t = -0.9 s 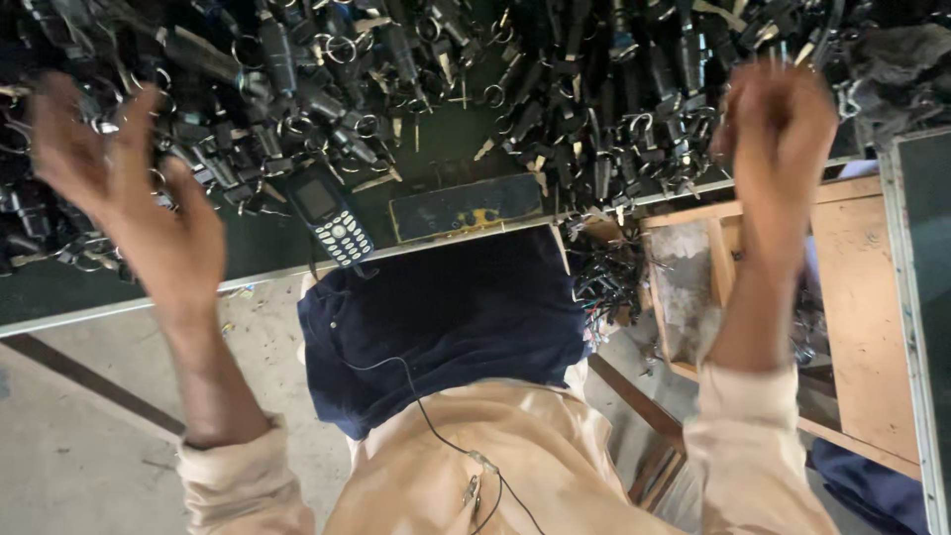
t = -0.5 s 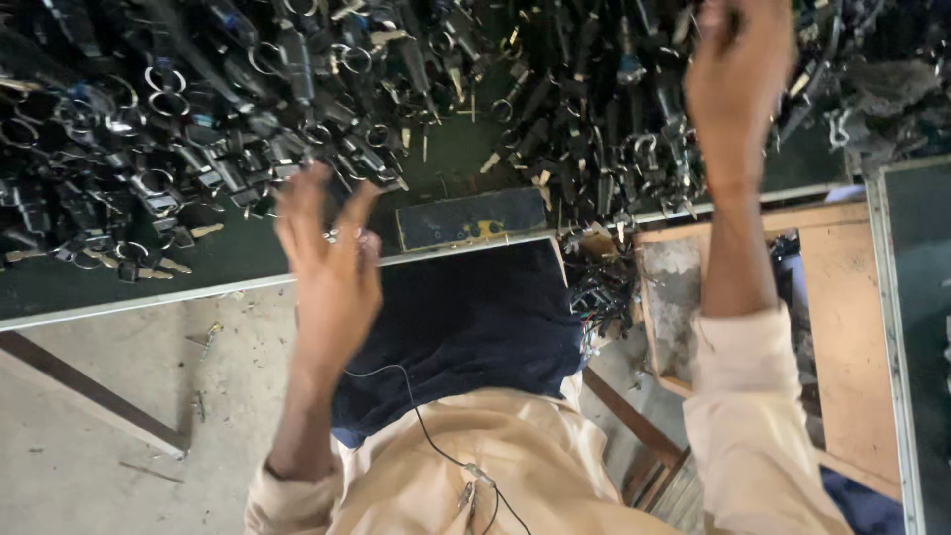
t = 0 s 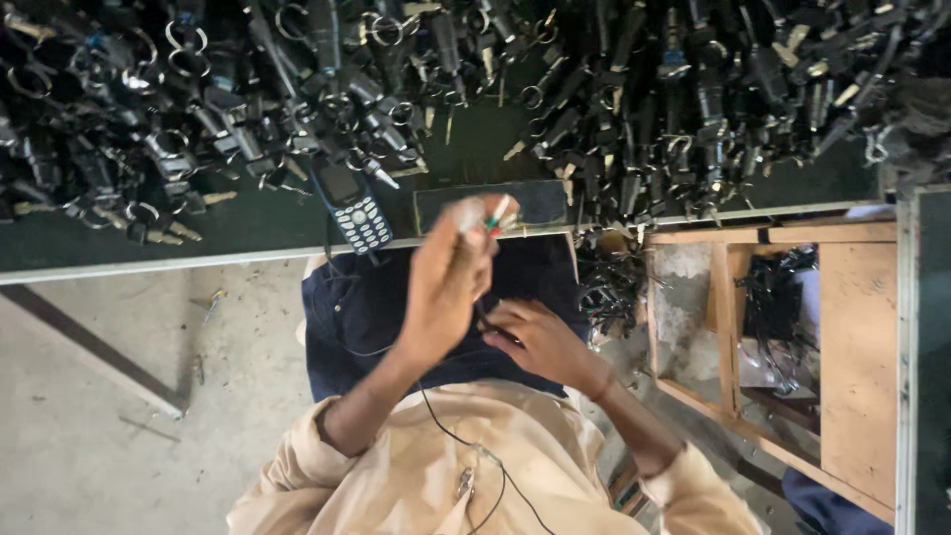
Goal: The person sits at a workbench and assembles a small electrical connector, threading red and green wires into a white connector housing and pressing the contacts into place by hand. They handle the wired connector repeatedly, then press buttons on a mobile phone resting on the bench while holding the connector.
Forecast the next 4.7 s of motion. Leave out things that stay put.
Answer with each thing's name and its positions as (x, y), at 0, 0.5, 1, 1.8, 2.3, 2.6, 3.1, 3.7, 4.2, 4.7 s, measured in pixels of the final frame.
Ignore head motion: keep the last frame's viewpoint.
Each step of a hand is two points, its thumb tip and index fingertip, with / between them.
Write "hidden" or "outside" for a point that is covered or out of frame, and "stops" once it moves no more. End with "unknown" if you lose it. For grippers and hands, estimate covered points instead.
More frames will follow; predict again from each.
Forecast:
black cable with red and green wires and white connector: (487, 267) (536, 285) (535, 287) (537, 325) (564, 301) (573, 285) (582, 275) (581, 273) (577, 271) (574, 270)
left hand: (474, 228)/(505, 206) (529, 286)/(547, 301) (529, 303)/(544, 313) (545, 349)/(550, 331) (432, 276)/(410, 240) (390, 243)/(346, 193) (387, 249)/(345, 203) (389, 248)/(339, 204) (392, 247)/(343, 199) (390, 244)/(330, 194)
right hand: (494, 334)/(489, 319) (568, 263)/(547, 253) (573, 248)/(532, 255) (539, 331)/(537, 311) (611, 280)/(595, 281) (632, 273)/(613, 271) (632, 259)/(614, 265) (622, 256)/(608, 266) (616, 257)/(603, 265) (612, 256)/(599, 264)

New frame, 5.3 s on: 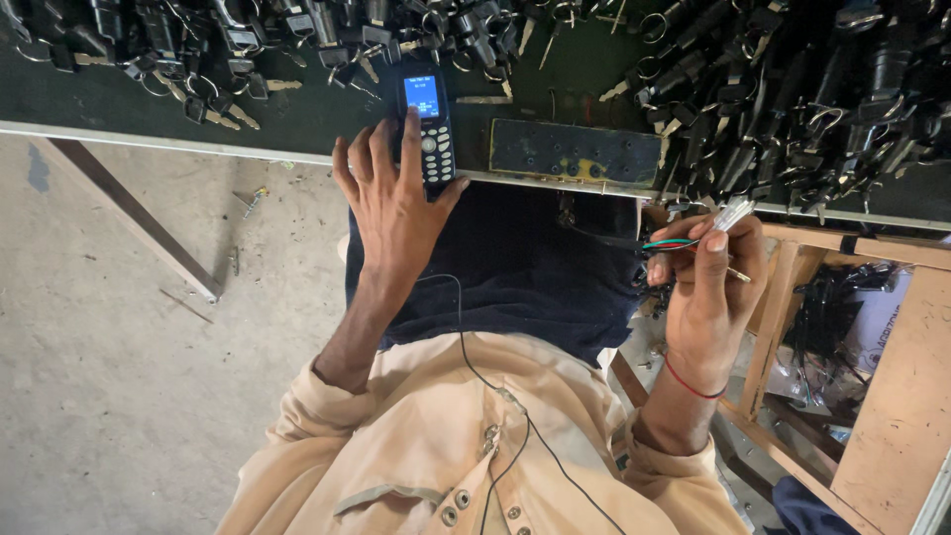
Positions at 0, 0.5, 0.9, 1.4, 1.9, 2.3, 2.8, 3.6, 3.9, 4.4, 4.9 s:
black cable with red and green wires and white connector: (669, 244) (667, 244) (661, 239) (655, 237) (648, 240) (610, 264) (610, 237) (597, 272) (587, 280) stops
left hand: (461, 184)/(411, 113) (463, 180)/(416, 115) (457, 185)/(426, 138) (453, 186)/(417, 137) (481, 216)/(458, 160) (599, 292)/(610, 264) (584, 261)/(596, 256) (585, 286)/(589, 276) (583, 296)/(584, 286) (377, 165)/(403, 125) (489, 237)/(508, 190)
right hand: (721, 237)/(699, 243) (722, 234)/(700, 241) (717, 229)/(695, 237) (711, 226)/(689, 235) (692, 229)/(674, 238) (643, 253)/(644, 239) (660, 264)/(655, 242) (610, 274)/(616, 254) (598, 263)/(594, 256) (621, 257)/(614, 258) (610, 253)/(604, 248)

